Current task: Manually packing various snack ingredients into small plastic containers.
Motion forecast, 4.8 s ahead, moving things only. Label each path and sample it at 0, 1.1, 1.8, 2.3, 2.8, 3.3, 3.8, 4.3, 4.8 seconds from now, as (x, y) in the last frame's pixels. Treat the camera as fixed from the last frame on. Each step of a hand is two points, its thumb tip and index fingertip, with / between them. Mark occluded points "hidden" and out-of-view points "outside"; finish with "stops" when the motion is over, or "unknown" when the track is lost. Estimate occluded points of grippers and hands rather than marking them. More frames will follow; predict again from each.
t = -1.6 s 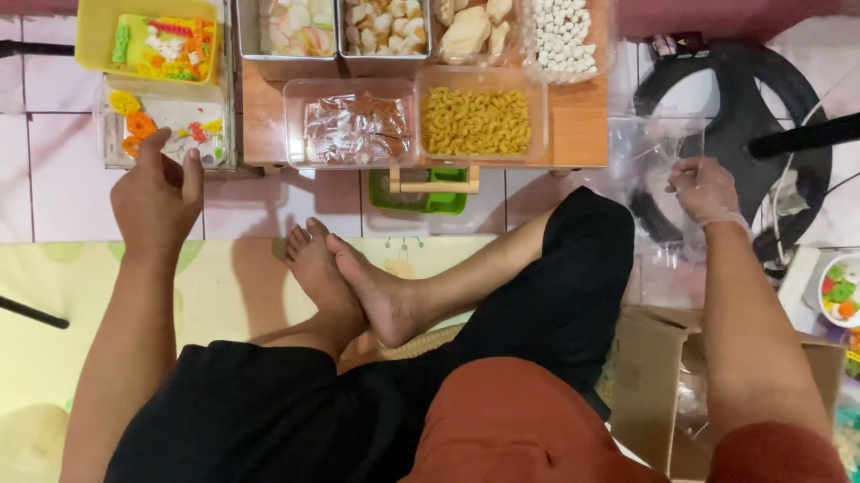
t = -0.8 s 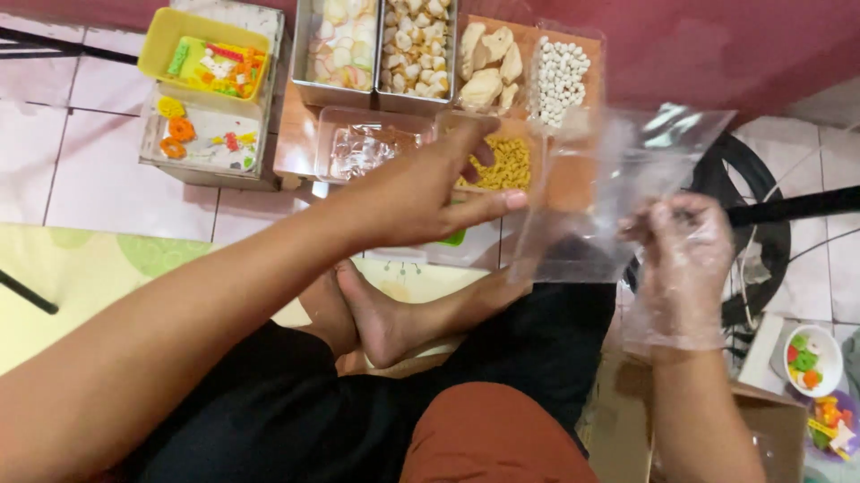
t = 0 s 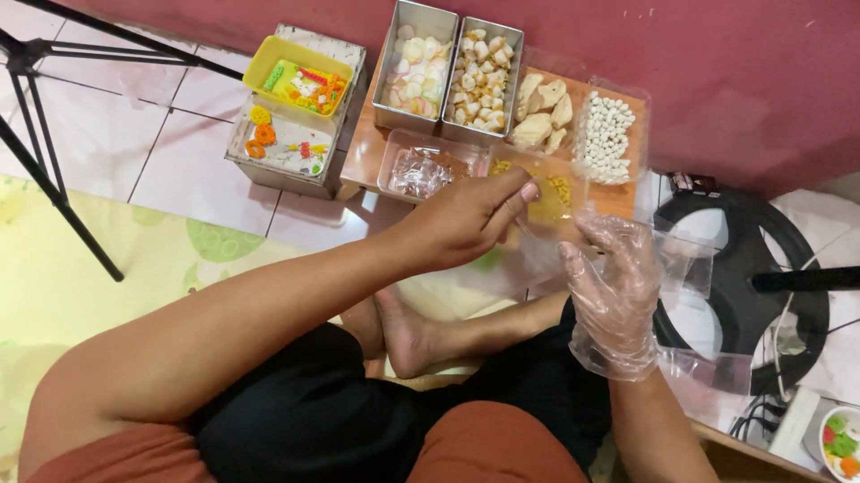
clear plastic bag: (571, 244) (499, 260) (416, 254) (420, 250) (392, 200) (361, 161) (241, 124) (192, 128) (193, 148)
left hand: (529, 190)/(521, 211) (503, 306)/(532, 192) (425, 307)/(458, 176) (423, 285)/(452, 173) (403, 241)/(421, 132) (383, 207)/(377, 97) (276, 135)/(206, 73) (222, 132)/(152, 101) (216, 147)/(152, 119)
right hand: (561, 244)/(584, 217) (535, 295)/(522, 251) (455, 267)/(414, 262) (421, 292)/(404, 258) (407, 245)/(388, 207) (379, 198)/(351, 148) (363, 110)/(358, 92) (279, 138)/(276, 120) (235, 143)/(233, 116)

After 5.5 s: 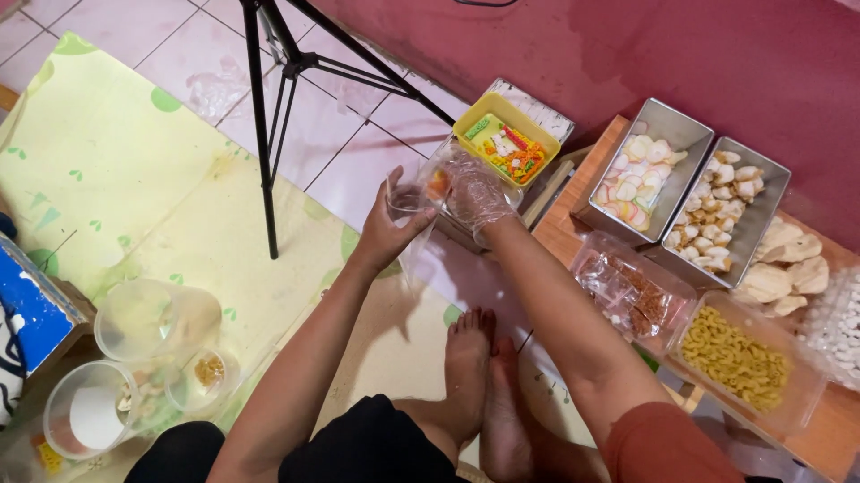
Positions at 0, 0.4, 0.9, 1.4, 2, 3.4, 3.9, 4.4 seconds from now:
clear plastic bag: (411, 204) (413, 208) (413, 206) (416, 206) (438, 215) (419, 215) stops
left hand: (434, 218)/(395, 168) (435, 218)/(396, 171) (435, 222)/(397, 173) (437, 221)/(401, 175) (459, 245)/(421, 172) (444, 243)/(409, 180) stops
right hand: (433, 184)/(438, 163) (438, 187)/(442, 184) (444, 187)/(442, 187) (464, 188)/(456, 190) (466, 183)/(456, 181) (506, 163)/(506, 149) (509, 158)/(500, 144) (508, 166)/(501, 162)

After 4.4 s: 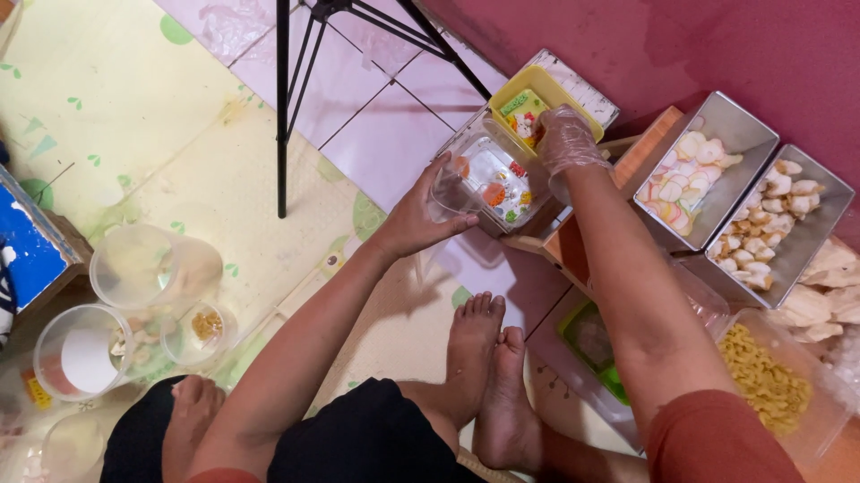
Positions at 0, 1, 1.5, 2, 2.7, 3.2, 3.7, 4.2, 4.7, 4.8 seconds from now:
clear plastic bag: (454, 192) (471, 196) (501, 199) (578, 237) (717, 329) (680, 315) (645, 286) (649, 281) (644, 272) (644, 270)
pinch of orange and yellow crackers: hidden (548, 125) (556, 155) (628, 199) hidden hidden hidden hidden hidden hidden
pinch of pastel round crackers: hidden hidden hidden hidden hidden hidden hidden (688, 177) (730, 174) (743, 179)
left hand: (479, 226)/(448, 153) (492, 228)/(467, 157) (526, 238)/(499, 152) (608, 284)/(602, 164) (731, 401)/(765, 250) (691, 375)/(708, 238) (654, 349)/(656, 223) (660, 340)/(648, 221) (669, 320)/(636, 208) (675, 316)/(634, 204)
right hand: (544, 148)/(537, 143) (543, 117)/(542, 106) (536, 156)/(542, 141) (626, 232)/(623, 215) (800, 347)/(783, 318) (721, 211)/(731, 181) (658, 202)/(656, 189) (699, 187)/(687, 172) (725, 181)/(719, 160) (751, 183)/(752, 176)

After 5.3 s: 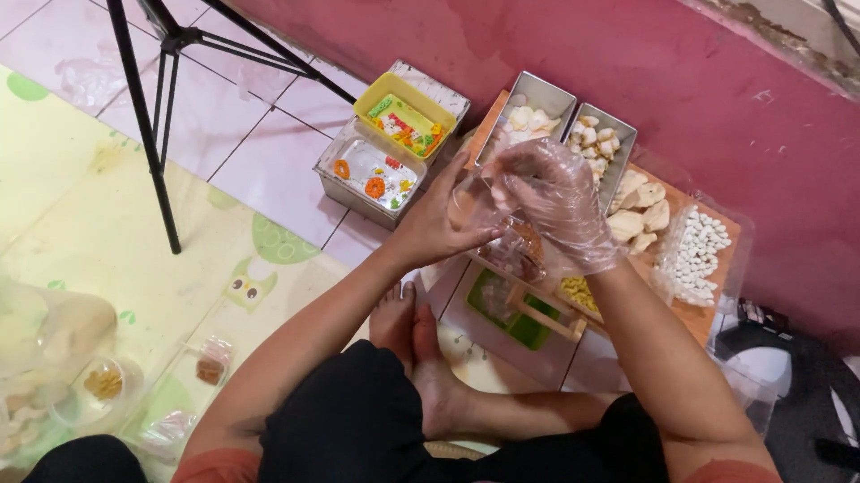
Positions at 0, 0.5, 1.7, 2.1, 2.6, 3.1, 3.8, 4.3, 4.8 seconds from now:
clear plastic bag: (477, 205) (472, 203) (430, 190) (445, 206) (464, 218) (445, 222) (456, 251) (458, 254) (464, 258)
left hand: (500, 242)/(465, 152) (495, 243)/(464, 152) (453, 219)/(427, 133) (469, 245)/(442, 145) (485, 261)/(467, 156) (462, 265)/(444, 164) (471, 293)/(459, 194) (466, 298)/(459, 203) (469, 301)/(466, 210)
right hand: (518, 172)/(509, 131) (514, 157)/(494, 144) (538, 166)/(543, 152) (549, 176)/(547, 159) (515, 205)/(488, 160) (580, 170)/(572, 147) (482, 236)/(459, 222) (568, 179)/(570, 163) (548, 195)/(557, 178)

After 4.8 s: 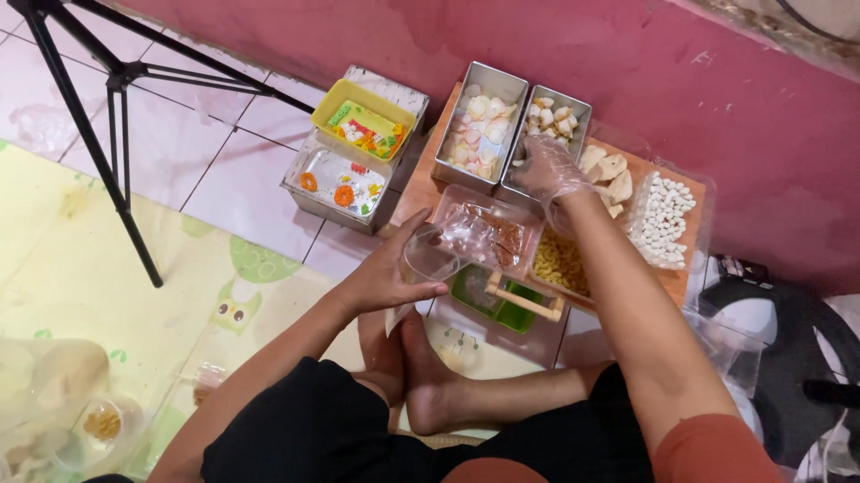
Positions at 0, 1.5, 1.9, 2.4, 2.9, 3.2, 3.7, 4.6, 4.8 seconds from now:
clear plastic bag: (430, 255) (477, 211) (479, 215) (483, 217) (480, 219) (468, 212) (453, 213) (441, 214) (443, 214)
left hand: (440, 296)/(426, 208) (500, 247)/(480, 165) (504, 249)/(484, 166) (502, 251)/(485, 166) (500, 257)/(487, 161) (490, 253)/(473, 149) (477, 249)/(456, 161) (467, 248)/(446, 165) (469, 252)/(449, 170)
right hand: (514, 180)/(520, 162) (519, 169)/(513, 157) (534, 160)/(529, 148) (547, 161)/(552, 133) (567, 177)/(564, 155) (581, 187)/(572, 168) (496, 221)/(505, 207) (495, 225)/(501, 217) (479, 239)/(479, 230)

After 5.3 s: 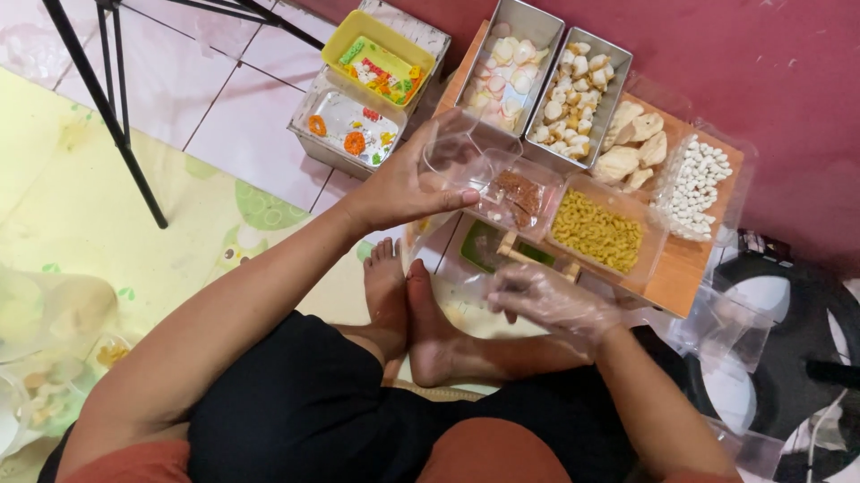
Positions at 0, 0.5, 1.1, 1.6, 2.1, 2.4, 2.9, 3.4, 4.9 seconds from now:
clear plastic bag: (454, 161) (459, 165) (460, 165) (459, 169) (459, 170) (460, 177) (471, 193) (471, 200) (463, 174)
brown seasoning sachet: (516, 192) (516, 192) hidden hidden (536, 161) (544, 155) (533, 158) (488, 182) hidden
left hand: (479, 204)/(459, 110) (483, 210)/(466, 114) (483, 211)/(467, 117) (479, 209)/(466, 118) (478, 209)/(465, 118) (477, 219)/(465, 123) (483, 241)/(479, 143) (480, 247)/(483, 143) (473, 212)/(471, 132)
right hand: (491, 304)/(491, 307) (488, 289)/(508, 304) (491, 202)/(520, 188) (486, 209)/(501, 192) (516, 185)/(526, 128) (534, 169)/(552, 132) (520, 165)/(526, 152) (486, 193)/(479, 177) (628, 135)/(639, 110)

